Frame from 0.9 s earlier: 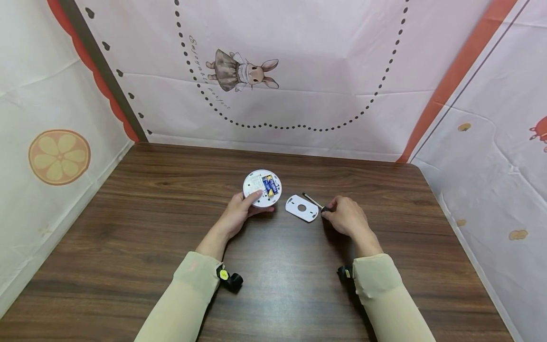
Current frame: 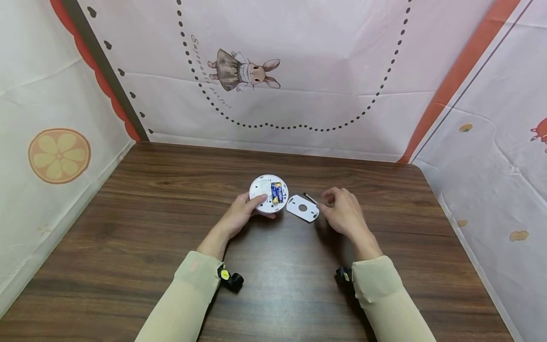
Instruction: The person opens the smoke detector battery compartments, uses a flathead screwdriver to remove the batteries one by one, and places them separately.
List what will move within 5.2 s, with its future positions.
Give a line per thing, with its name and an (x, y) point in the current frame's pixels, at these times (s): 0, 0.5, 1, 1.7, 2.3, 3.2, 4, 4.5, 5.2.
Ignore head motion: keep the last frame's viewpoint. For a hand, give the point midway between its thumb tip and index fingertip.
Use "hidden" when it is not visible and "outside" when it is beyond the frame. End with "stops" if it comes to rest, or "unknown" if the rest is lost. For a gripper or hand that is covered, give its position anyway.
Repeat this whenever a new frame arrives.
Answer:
round white smoke detector: (268, 194) (271, 197) (272, 201) (275, 208) stops
blue and yellow battery: (274, 194) (274, 194) (274, 194) (283, 214) (285, 211) (287, 203) (293, 198) (305, 193) (323, 188)
left hand: (266, 197) (267, 200) (269, 203) (272, 210) stops
right hand: (318, 201) (300, 199) (282, 207) (275, 216) (277, 214) (282, 207) (292, 200) (309, 192) (325, 189)

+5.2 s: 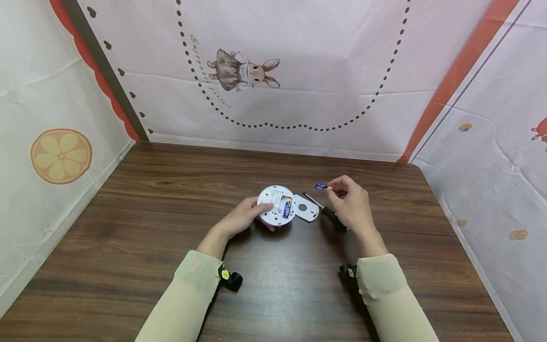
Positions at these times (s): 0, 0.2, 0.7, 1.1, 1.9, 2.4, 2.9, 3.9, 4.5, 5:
blue and yellow battery: (323, 187) (326, 188) (332, 192) (333, 196) (336, 197) (338, 197) (334, 197) stops
right hand: (325, 188) (329, 188) (335, 192) (336, 197) (340, 200) (340, 202) (337, 201) (338, 198) (338, 197) (327, 212)

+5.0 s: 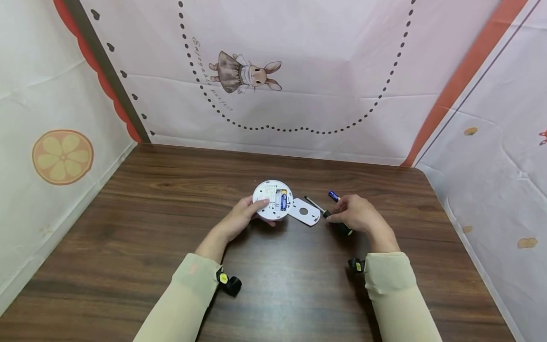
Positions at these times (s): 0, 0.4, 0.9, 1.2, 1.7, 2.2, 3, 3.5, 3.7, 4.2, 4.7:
round white smoke detector: (273, 200) (273, 201) (271, 200) (262, 192) (261, 190) (261, 193) (259, 191) (266, 191) (263, 191) (261, 195) (260, 194)
black and yellow screwdriver: (327, 215) (328, 215) (333, 200) (326, 198) (312, 204) stops
left hand: (268, 201) (268, 202) (267, 201) (258, 192) (258, 193) (258, 193) (259, 196) (258, 194) (255, 190) (252, 186) (252, 192)
right hand: (328, 215) (326, 220) (332, 205) (325, 203) (308, 207) (305, 209) (306, 208) stops

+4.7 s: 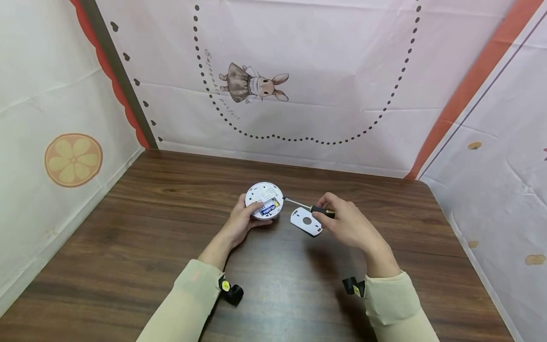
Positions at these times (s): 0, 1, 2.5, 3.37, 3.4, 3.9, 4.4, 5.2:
round white smoke detector: (264, 200) (269, 199) (276, 202) stops
left hand: (256, 198) (260, 195) (268, 201) (268, 201) stops

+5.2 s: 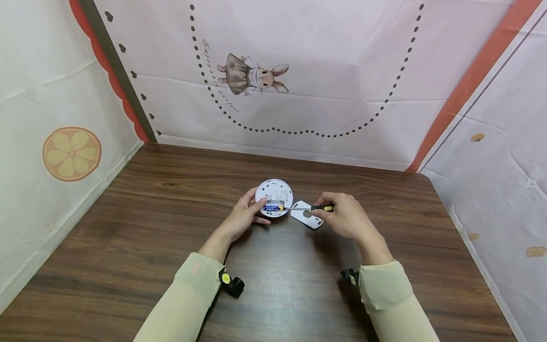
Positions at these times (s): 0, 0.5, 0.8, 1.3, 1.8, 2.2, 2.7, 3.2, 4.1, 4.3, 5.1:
black and yellow screwdriver: (315, 208) (314, 209) (314, 209) (313, 209) (310, 207) (309, 206) (313, 202) (321, 195) (337, 190) (337, 192) (339, 205)
right hand: (310, 212) (311, 213) (311, 213) (309, 213) (305, 213) (304, 211) (308, 205) (318, 199) (335, 194) (336, 196) (339, 208)

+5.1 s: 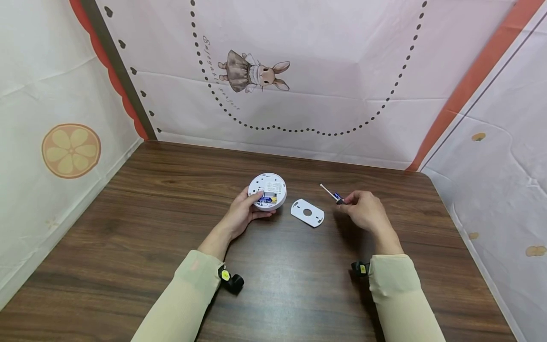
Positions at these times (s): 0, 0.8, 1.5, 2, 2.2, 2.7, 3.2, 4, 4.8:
round white smoke detector: (268, 192) (268, 192) (269, 192) (271, 193) (271, 194) (276, 198) (277, 201) stops
black and yellow screwdriver: (340, 203) (337, 212) stops
blue and yellow battery: (268, 199) (268, 199) (268, 199) (268, 199) (268, 199) (268, 199) (268, 199) (275, 215) (278, 214)
left hand: (259, 188) (259, 188) (260, 189) (261, 190) (262, 191) (265, 192) (267, 194) stops
right hand: (339, 206) (335, 217) (335, 216) (330, 209) (326, 207) (303, 209) (287, 214) (281, 221) (284, 219)

